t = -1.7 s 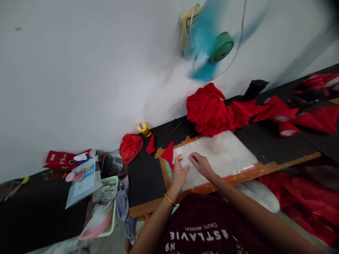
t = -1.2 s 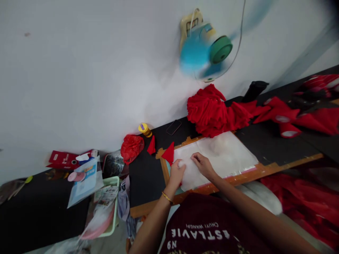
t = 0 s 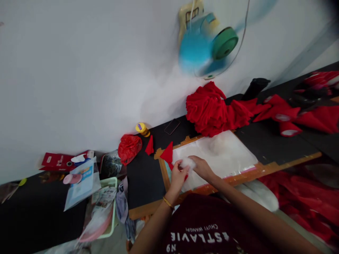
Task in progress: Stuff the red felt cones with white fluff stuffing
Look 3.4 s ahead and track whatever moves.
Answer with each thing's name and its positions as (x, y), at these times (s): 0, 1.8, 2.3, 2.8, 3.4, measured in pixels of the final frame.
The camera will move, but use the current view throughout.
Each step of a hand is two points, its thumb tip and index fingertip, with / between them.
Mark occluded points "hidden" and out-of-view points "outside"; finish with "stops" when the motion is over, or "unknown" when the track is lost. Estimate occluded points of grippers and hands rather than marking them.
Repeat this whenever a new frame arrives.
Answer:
red felt cone: (185, 177) (182, 172) (186, 167) (184, 158) (172, 158)
wad of white fluff: (187, 164) (192, 177) (193, 172) hidden hidden
left hand: (187, 165)/(183, 161) (181, 171)/(183, 168) (187, 168)/(189, 166) (190, 168)/(192, 163) (170, 149)/(162, 144)
right hand: (193, 166)/(186, 159) (192, 180)/(192, 182) (192, 175)/(193, 178) (189, 167)/(189, 170) (176, 164)/(173, 164)

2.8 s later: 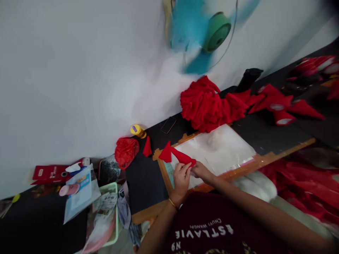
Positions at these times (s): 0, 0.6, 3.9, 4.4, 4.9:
red felt cone: (183, 157) (170, 160) (177, 172) (164, 165) (168, 165)
left hand: (189, 168)/(192, 162) (167, 151)/(159, 146) (177, 163)/(174, 161) (156, 157)/(159, 157) unknown
right hand: (188, 167)/(189, 169) (175, 166)/(172, 166) unknown

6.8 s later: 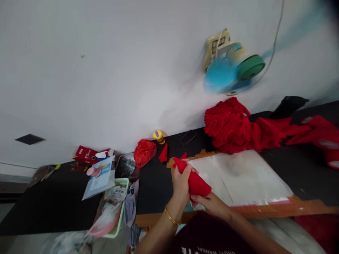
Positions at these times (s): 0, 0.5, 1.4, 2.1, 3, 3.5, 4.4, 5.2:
red felt cone: (193, 181) (183, 172) (187, 171) (191, 175) (189, 173) (186, 176) stops
left hand: (190, 164)/(187, 161) (178, 159)/(179, 162) (183, 161)/(183, 163) (189, 163)/(191, 164) (184, 162)/(185, 164) (185, 167)/(185, 166) (183, 168)/(180, 161) (182, 162)/(185, 161)
right hand: (190, 195)/(193, 202) (188, 180)/(186, 181) (202, 182)/(193, 176) (194, 181)/(192, 185) (207, 183)/(197, 177) (195, 174)/(192, 180) (195, 171)/(189, 171) (194, 177)/(187, 173)

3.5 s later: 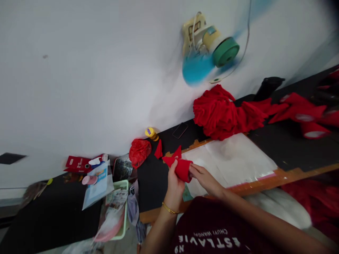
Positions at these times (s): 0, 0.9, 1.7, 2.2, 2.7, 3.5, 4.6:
red felt cone: (180, 169) (180, 166) (181, 169) (182, 167) (184, 163) (184, 163) (185, 166)
left hand: (178, 160)/(179, 159) (175, 161)/(173, 155) (174, 156)/(178, 155) (182, 160)/(180, 159) (186, 158)/(181, 153) (184, 159)/(182, 156) (183, 161)/(187, 160)
right hand: (188, 165)/(186, 172) (187, 163)/(182, 164) (187, 169)/(180, 166) (187, 181)/(182, 180) (189, 177)/(183, 174) (186, 162)/(188, 165) (200, 159)/(199, 153)

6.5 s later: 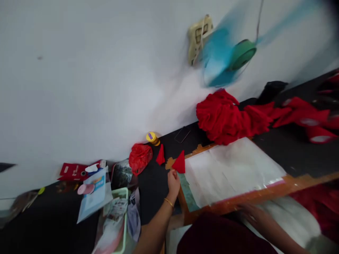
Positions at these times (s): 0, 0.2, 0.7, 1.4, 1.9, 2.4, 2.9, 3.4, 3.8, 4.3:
red felt cone: (180, 164) (181, 163) (191, 169) (192, 169) (191, 183) (181, 198) (160, 209) (158, 220) (158, 225) (149, 226)
left hand: (179, 174)/(179, 170) (175, 171)/(178, 164) (189, 176)/(191, 176) (193, 162)/(192, 161) (190, 175)/(190, 175) (176, 190)/(177, 189) (148, 203)/(152, 197) (146, 213)/(149, 208) (149, 215)/(152, 211) (139, 217)/(142, 210)
right hand: (245, 214)/(238, 209) (230, 203)/(223, 201) (229, 187)/(225, 186) (228, 195)/(224, 196) (194, 179)/(192, 177) (180, 186)/(180, 188) (166, 198)/(165, 197) (156, 212)/(159, 211) (156, 209)/(156, 210) (157, 211)/(158, 216)

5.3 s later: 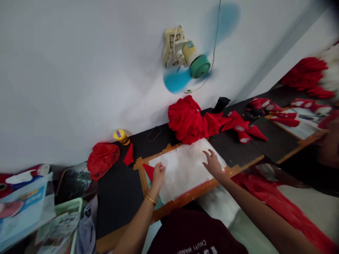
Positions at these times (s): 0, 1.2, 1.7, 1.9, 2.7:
small tuft of white fluff: hidden hidden (174, 176) (177, 176) (163, 174)
left hand: (165, 166)/(163, 163) (166, 162)/(164, 167) (167, 182)/(165, 178) (160, 187)/(156, 178) (156, 171)/(158, 171)
right hand: (205, 162)/(203, 153) (187, 153)/(183, 144) (177, 175)/(172, 175) (181, 175)/(178, 174) (161, 173)/(161, 173)

